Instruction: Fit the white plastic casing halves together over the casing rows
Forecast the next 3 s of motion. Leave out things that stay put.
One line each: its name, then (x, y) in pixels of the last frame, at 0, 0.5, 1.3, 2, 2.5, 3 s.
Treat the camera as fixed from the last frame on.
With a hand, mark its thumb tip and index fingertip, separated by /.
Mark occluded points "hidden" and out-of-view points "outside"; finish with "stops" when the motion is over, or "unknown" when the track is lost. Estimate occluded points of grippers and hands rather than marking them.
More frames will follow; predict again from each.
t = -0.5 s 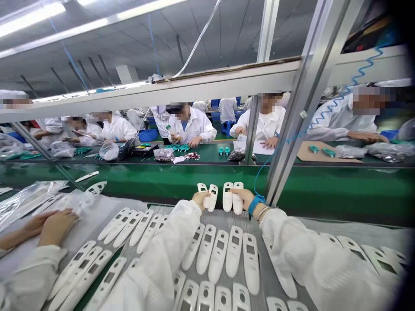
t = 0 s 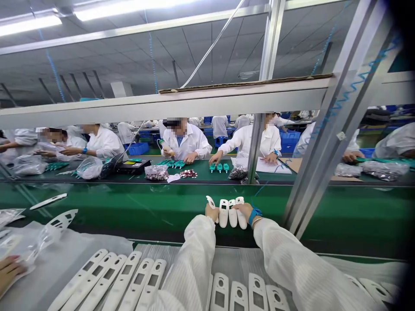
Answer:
bunch of four white casing halves: (227, 213) (223, 220) (209, 249) stops
pair of white casing halves: hidden hidden outside outside (215, 224) (204, 224)

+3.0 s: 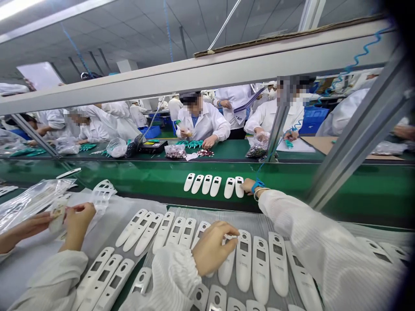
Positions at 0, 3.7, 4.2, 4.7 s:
pair of white casing halves: (234, 187) (169, 186) stops

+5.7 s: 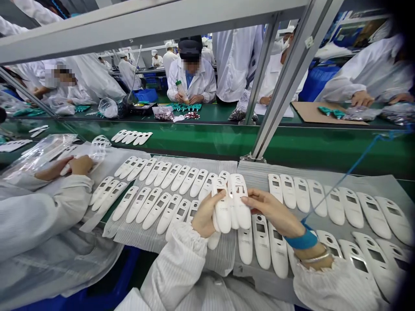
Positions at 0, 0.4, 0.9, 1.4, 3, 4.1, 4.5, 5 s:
stack of white casing halves: (228, 204) (225, 206) (227, 209) (225, 208) (213, 219) (226, 210) stops
white casing half: (241, 201) (252, 200) (252, 208) (253, 207) hidden (247, 186) stops
left hand: (230, 191)/(232, 188) (230, 202)/(227, 185) (233, 208)/(230, 189) (228, 204)/(226, 187) (216, 201)/(220, 198) (221, 193)/(231, 192) (225, 199)/(219, 189) (219, 194)/(226, 188)
right hand: (240, 196)/(240, 201) (254, 192)/(252, 198) (244, 200)/(243, 196) (241, 199)/(236, 193) unknown

